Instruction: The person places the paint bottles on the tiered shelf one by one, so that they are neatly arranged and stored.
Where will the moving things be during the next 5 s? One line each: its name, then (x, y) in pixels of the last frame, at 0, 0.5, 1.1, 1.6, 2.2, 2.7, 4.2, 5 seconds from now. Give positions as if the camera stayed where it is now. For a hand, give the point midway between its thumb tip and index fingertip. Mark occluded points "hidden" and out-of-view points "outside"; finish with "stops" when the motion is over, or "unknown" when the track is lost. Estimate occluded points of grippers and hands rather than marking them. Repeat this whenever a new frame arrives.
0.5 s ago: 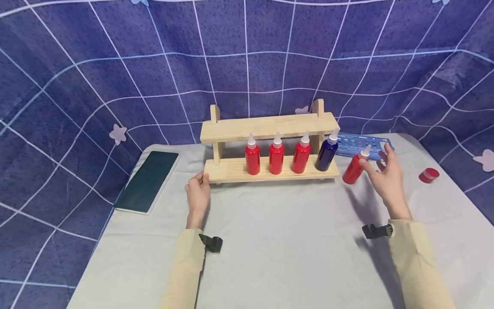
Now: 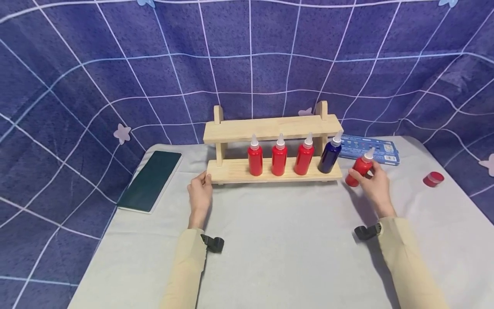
red paint bottle with white nozzle: (360, 169) (363, 169) (367, 160) (348, 158) (312, 162) (282, 167) (228, 168) (225, 159)
right hand: (353, 164) (353, 167) (357, 161) (337, 157) (299, 162) (271, 170) (218, 168) (216, 158)

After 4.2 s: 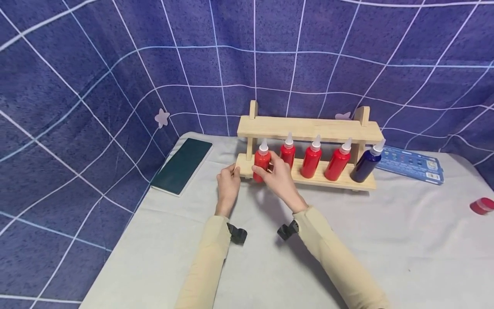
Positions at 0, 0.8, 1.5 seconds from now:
red paint bottle with white nozzle: (262, 163) (259, 154) (257, 152)
right hand: (251, 162) (249, 153) (250, 150)

